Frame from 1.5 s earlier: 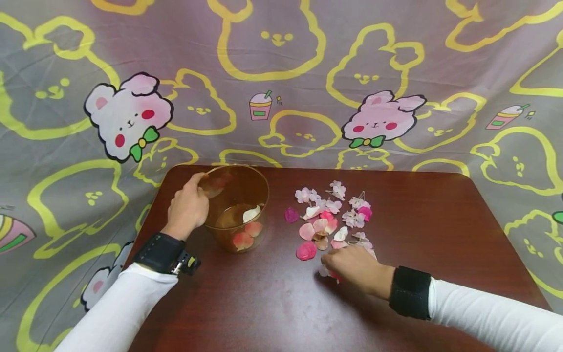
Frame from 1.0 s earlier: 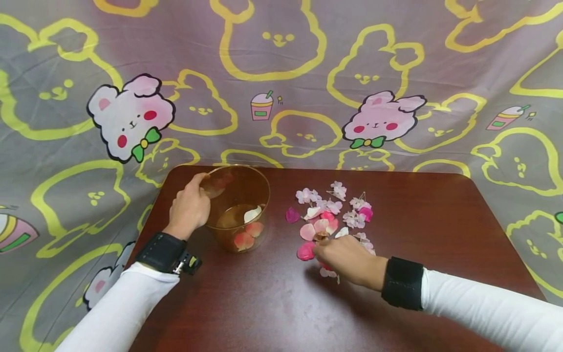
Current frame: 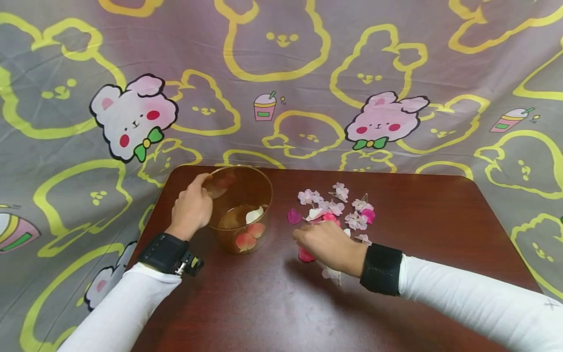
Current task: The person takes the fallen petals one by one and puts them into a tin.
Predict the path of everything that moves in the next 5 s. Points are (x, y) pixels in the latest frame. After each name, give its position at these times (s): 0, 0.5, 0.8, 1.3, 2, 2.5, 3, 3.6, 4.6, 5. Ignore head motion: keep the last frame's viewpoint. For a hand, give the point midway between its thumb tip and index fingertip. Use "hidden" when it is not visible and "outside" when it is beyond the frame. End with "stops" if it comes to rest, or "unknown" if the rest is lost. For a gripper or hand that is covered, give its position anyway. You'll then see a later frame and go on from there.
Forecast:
red-pink petal: (302, 248) (294, 241) (288, 237) (280, 231) (266, 216) (256, 204) (255, 231) stops
right hand: (293, 239) (281, 234) (273, 228) (264, 220) (257, 205) (242, 197) (231, 196) (238, 197) (272, 206) (285, 218)

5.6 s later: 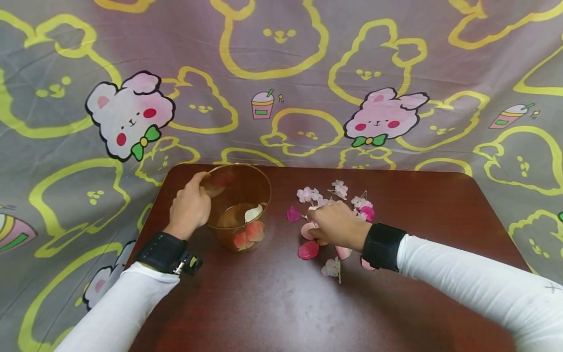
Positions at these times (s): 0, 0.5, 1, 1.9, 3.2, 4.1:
light pink petal: (343, 251) (343, 251) (343, 251) hidden hidden (339, 232)
right hand: (297, 230) (303, 235) (313, 240) (322, 248) (322, 239) (323, 229)

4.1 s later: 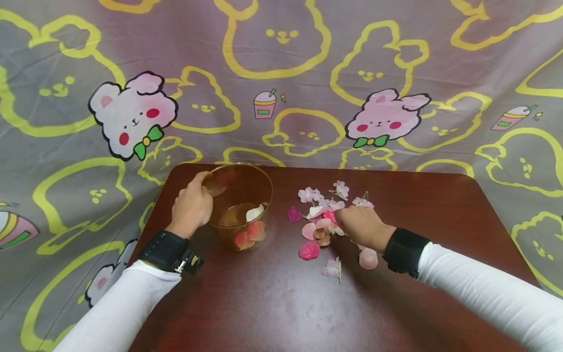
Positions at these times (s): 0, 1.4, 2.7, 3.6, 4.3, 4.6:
light pink petal: (340, 232) (309, 216) (277, 195) (250, 190) (258, 211) (258, 211)
right hand: (324, 229) (296, 215) (270, 199) (246, 195) (242, 197) (249, 195)

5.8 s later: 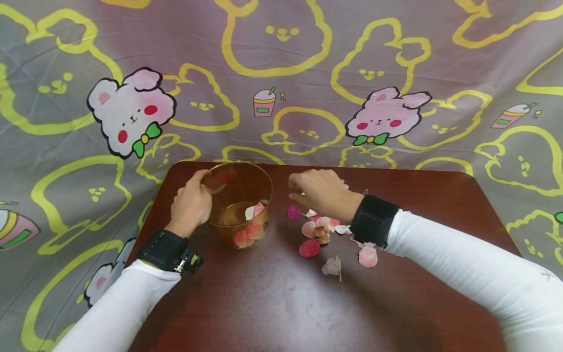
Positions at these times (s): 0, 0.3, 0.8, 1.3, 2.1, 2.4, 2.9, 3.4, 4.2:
right hand: (280, 195) (285, 202) (288, 209) (288, 217) (293, 225) (295, 227) (295, 228) (296, 230) (293, 223)

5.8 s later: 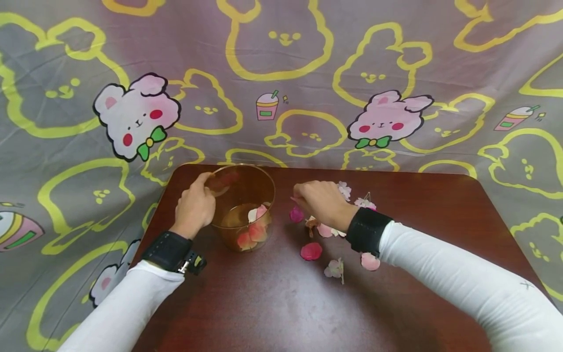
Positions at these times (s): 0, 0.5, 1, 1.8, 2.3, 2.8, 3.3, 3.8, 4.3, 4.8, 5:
light pink petal: (296, 200) (288, 191) (273, 184) (255, 194) (260, 213) stops
right hand: (283, 203) (276, 193) (264, 188) (248, 197) (248, 200) (257, 191) (278, 188) (296, 202) (311, 211) (312, 220) (311, 223)

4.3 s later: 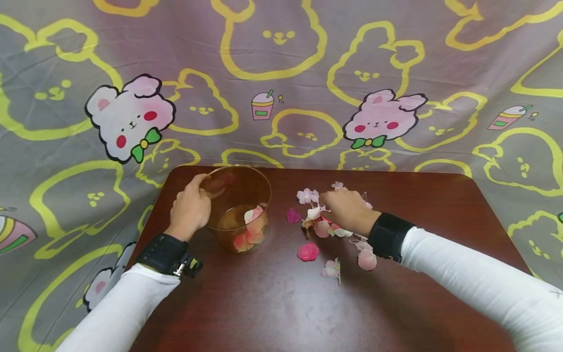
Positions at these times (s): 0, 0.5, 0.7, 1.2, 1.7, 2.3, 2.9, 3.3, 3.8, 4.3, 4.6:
coral petal with pale edge: (331, 223) (331, 223) hidden hidden hidden (322, 223) (324, 222) (321, 219) (314, 217) (304, 214) (299, 211)
right hand: (307, 211) (309, 220) (308, 223) (306, 226) (304, 230) (306, 231) (313, 228) (311, 226) (304, 222) (289, 217) (284, 215)

